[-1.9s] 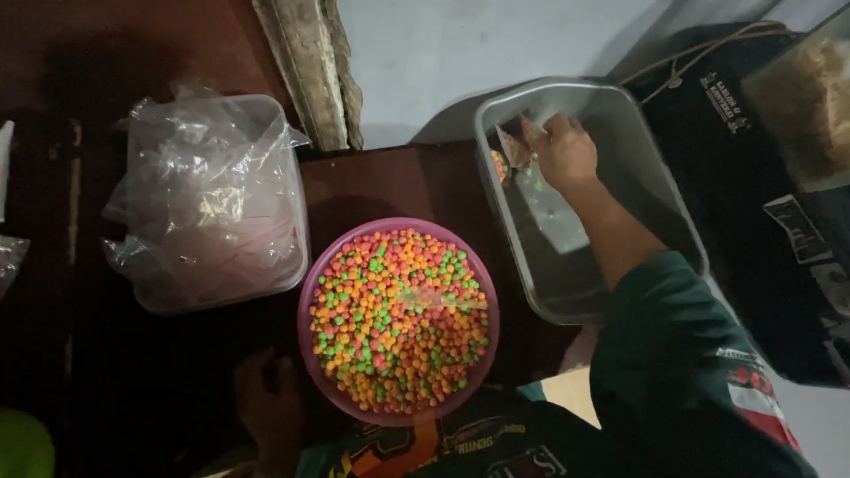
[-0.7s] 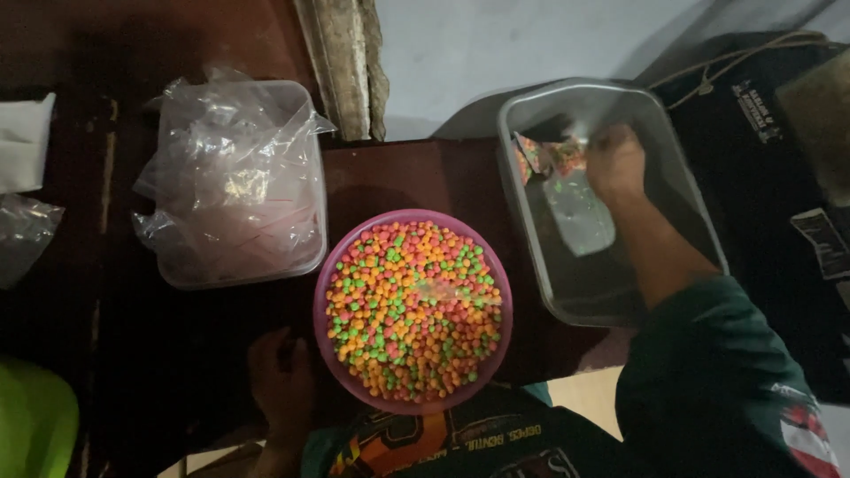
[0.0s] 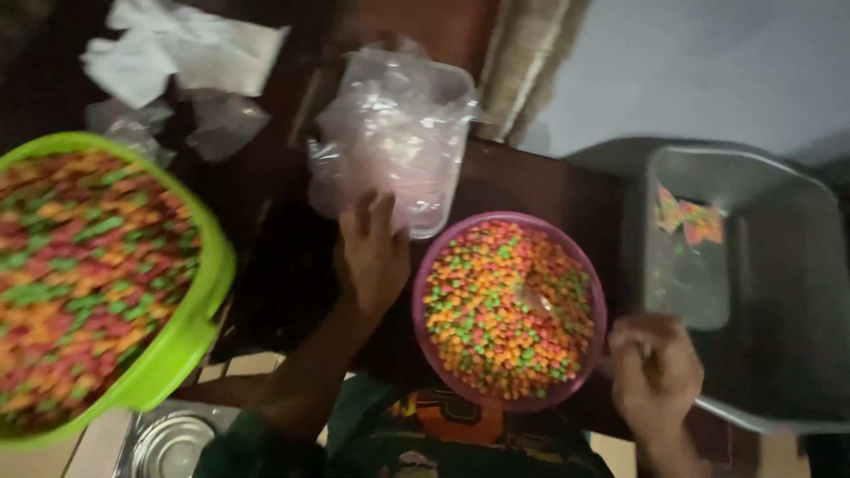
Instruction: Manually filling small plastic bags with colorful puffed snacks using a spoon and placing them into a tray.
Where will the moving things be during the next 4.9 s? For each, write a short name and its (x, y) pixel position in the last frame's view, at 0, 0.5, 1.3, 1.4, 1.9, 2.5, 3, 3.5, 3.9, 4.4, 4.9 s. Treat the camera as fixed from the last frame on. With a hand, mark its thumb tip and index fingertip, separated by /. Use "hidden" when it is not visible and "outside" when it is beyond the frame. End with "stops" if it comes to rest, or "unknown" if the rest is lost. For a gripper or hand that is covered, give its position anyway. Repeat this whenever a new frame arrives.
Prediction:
small clear zip bag: hidden hidden hidden hidden (379, 209) (524, 334) (528, 330) (516, 350) (527, 342) stops
left hand: (397, 230)/(392, 196) (375, 173)/(381, 177) (391, 178)/(385, 161) (386, 178)/(386, 159) (392, 187)/(373, 196) (498, 332)/(497, 324) (528, 337)/(517, 295) (536, 330)/(513, 341) (534, 328)/(524, 342) (530, 324)/(543, 313) (533, 334)/(541, 304)
right hand: (630, 334)/(621, 342) (602, 366)/(599, 368) (574, 363)/(572, 361) (572, 362)/(572, 360) (572, 358)/(565, 358) (539, 338)/(539, 335) (541, 340)/(544, 331) (541, 339)/(536, 330) (533, 338)/(533, 333) (530, 344)/(524, 339) (533, 355)/(530, 332)

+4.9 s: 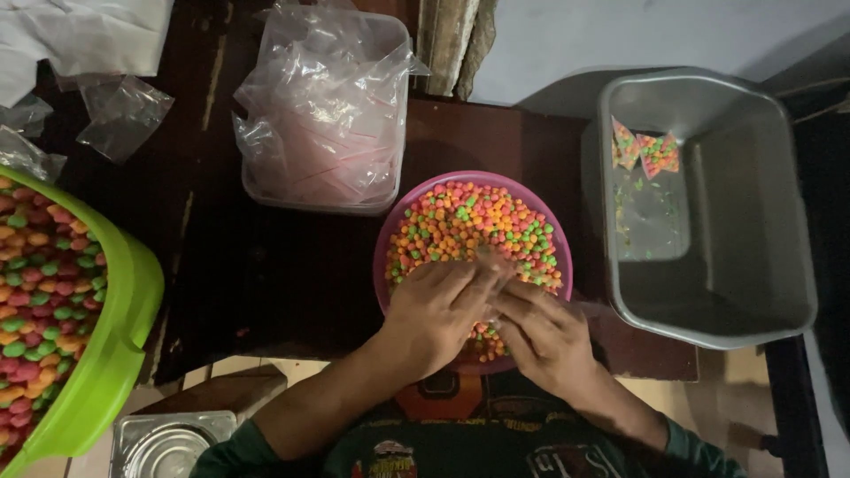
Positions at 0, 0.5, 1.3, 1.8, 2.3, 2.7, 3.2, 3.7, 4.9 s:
small clear zip bag: (489, 308) (483, 316) (484, 324) (418, 282) (400, 275) (398, 274) (399, 275) (415, 274) (474, 271)
clear plastic spoon: (498, 260) (498, 260) (498, 260) (515, 266) (506, 259) (508, 259) (522, 347) (508, 291) (506, 260)
left hand: (494, 300)/(498, 268) (488, 298)/(498, 269) (480, 325)/(495, 271) (453, 295)/(431, 254) (433, 283)/(409, 243) (430, 279)/(410, 245) (423, 286)/(413, 247) (447, 280)/(426, 242) (483, 271)/(476, 237)
right hand: (497, 321)/(491, 299) (481, 342)/(478, 309) (476, 347)/(478, 338) (542, 277)/(535, 263) (519, 270)/(521, 258) (521, 269)/(524, 269) (533, 358)/(512, 353) (527, 301)/(497, 296) (538, 282)/(526, 279)

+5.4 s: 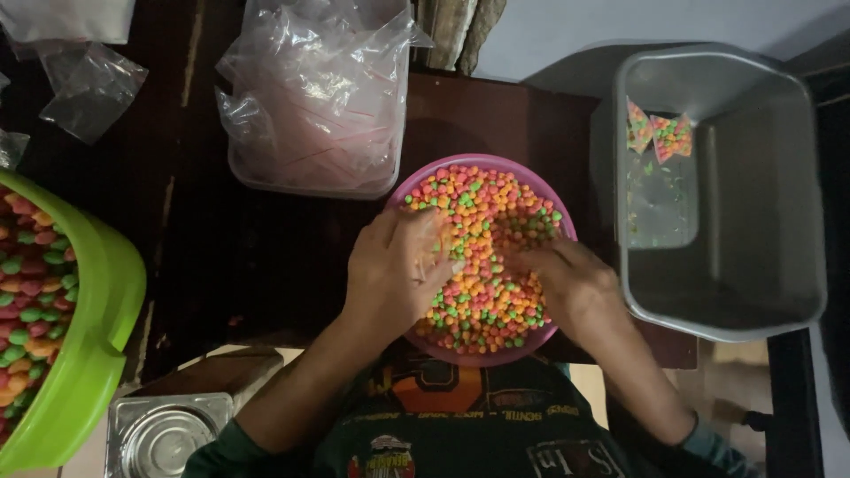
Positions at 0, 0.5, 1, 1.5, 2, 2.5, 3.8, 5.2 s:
small clear zip bag: (433, 250) (450, 251) (488, 274) (448, 249) (433, 252) (436, 247) (434, 247) (476, 272)
clear plastic spoon: (513, 260) (523, 261) (539, 242) (555, 224) (530, 182) (513, 232) (573, 252) hidden
left hand: (459, 251)/(437, 209) (463, 261)/(448, 217) (507, 285)/(490, 234) (471, 264)/(453, 217) (442, 260)/(433, 216) (459, 257)/(432, 217) (455, 261)/(434, 222) (483, 275)/(479, 240)
right hand: (532, 261)/(513, 254) (542, 260)/(525, 253) (523, 264)/(503, 262) (596, 233)/(578, 227) (555, 193)/(547, 194) (529, 241)/(512, 233) (556, 276)/(580, 252) (500, 277)/(490, 275)

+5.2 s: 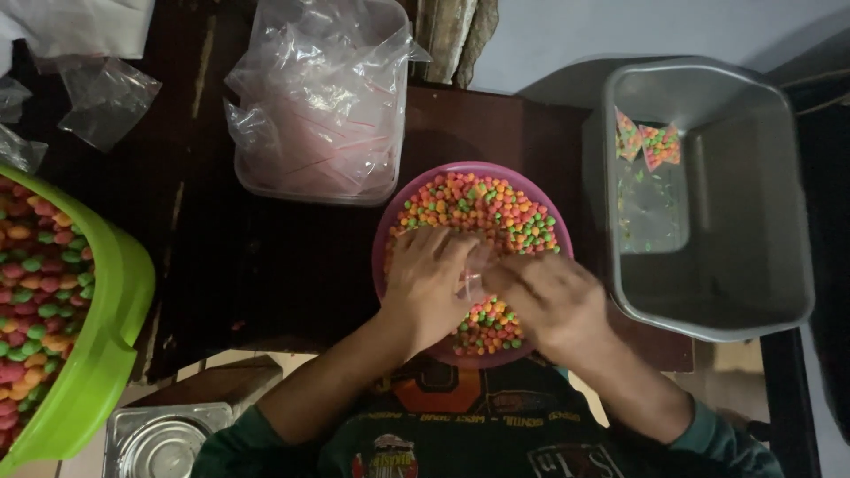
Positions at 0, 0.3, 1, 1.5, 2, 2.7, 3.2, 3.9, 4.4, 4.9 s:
small clear zip bag: (474, 275) (415, 239) (411, 253) (433, 259) (477, 275) (422, 248) (427, 255) (472, 269) (454, 264) (402, 250)
clear plastic spoon: hidden (543, 266) (523, 302) (508, 278) (503, 267) (546, 256) (518, 262) (515, 253) (512, 245) (503, 227)
left hand: (481, 277)/(477, 244) (442, 264)/(426, 230) (427, 264)/(412, 234) (461, 265)/(433, 230) (487, 276)/(480, 240) (446, 254)/(429, 220) (444, 260)/(429, 224) (491, 272)/(476, 241) (477, 277)/(463, 238) (427, 260)/(406, 225)
right hand: (497, 277)/(487, 275) (572, 266)/(556, 266) (547, 305)/(541, 298) (530, 281)/(514, 274) (531, 267)/(507, 262) (562, 268)/(554, 264) (536, 263)/(521, 260) (502, 275)/(495, 269) (559, 259)/(548, 258) (512, 225)/(507, 229)

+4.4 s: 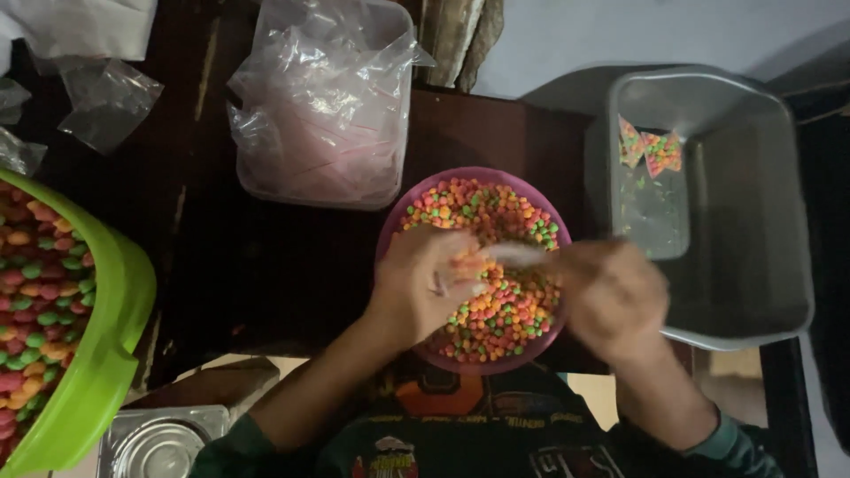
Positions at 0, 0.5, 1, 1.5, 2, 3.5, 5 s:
small clear zip bag: (461, 271) (407, 255) (434, 255) (483, 265) (475, 266) (467, 265) (415, 254)
clear plastic spoon: (521, 254) (509, 233) (519, 251) (505, 261) hidden (540, 269) (591, 248)
left hand: (483, 284)/(470, 245) (432, 266)/(413, 230) (457, 263)/(434, 226) (496, 269)/(484, 237) (503, 279)/(487, 239) (490, 278)/(467, 237) (448, 269)/(429, 230)
right hand: (568, 268)/(558, 267) (518, 231)/(513, 235) (528, 253)/(515, 245) (526, 263)/(504, 261) (497, 286)/(503, 284) (564, 270)/(553, 263) (613, 250)/(614, 259)

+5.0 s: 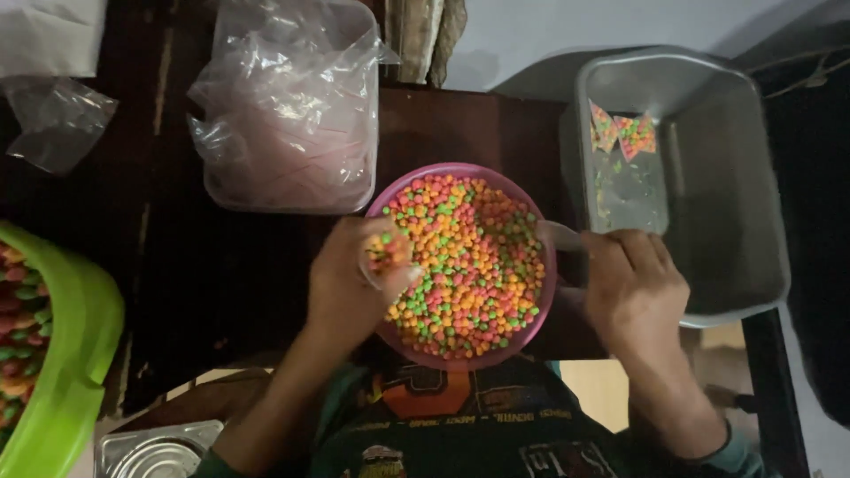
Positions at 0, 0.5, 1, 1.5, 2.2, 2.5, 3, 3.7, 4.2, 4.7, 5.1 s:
small clear zip bag: (386, 255) (399, 260) (441, 269) (455, 277) (454, 268) (429, 260) (428, 259) (453, 273) (464, 296) (469, 295) (466, 286)
clear plastic spoon: (563, 236) (511, 270) (522, 269) (479, 266) (500, 259) (511, 251) (509, 263) (526, 252) hidden hidden hidden
left hand: (421, 267)/(398, 230) (427, 267)/(408, 231) (468, 274)/(442, 236) (480, 281)/(472, 259) (474, 292)/(464, 249) (452, 292)/(450, 235) (450, 276)/(436, 226) (476, 303)/(478, 243) (483, 331)/(488, 235) (469, 256)/(458, 272) (466, 265)/(467, 265)
right hand: (584, 236)/(586, 245) (522, 281)/(508, 272) (547, 269)/(533, 264) (508, 296)/(494, 287) (536, 287)/(530, 281) (537, 251)/(520, 249) (530, 265)/(521, 257) (561, 258)/(545, 254) (486, 286)/(483, 283) (485, 274)/(483, 276) (485, 265)/(487, 271)

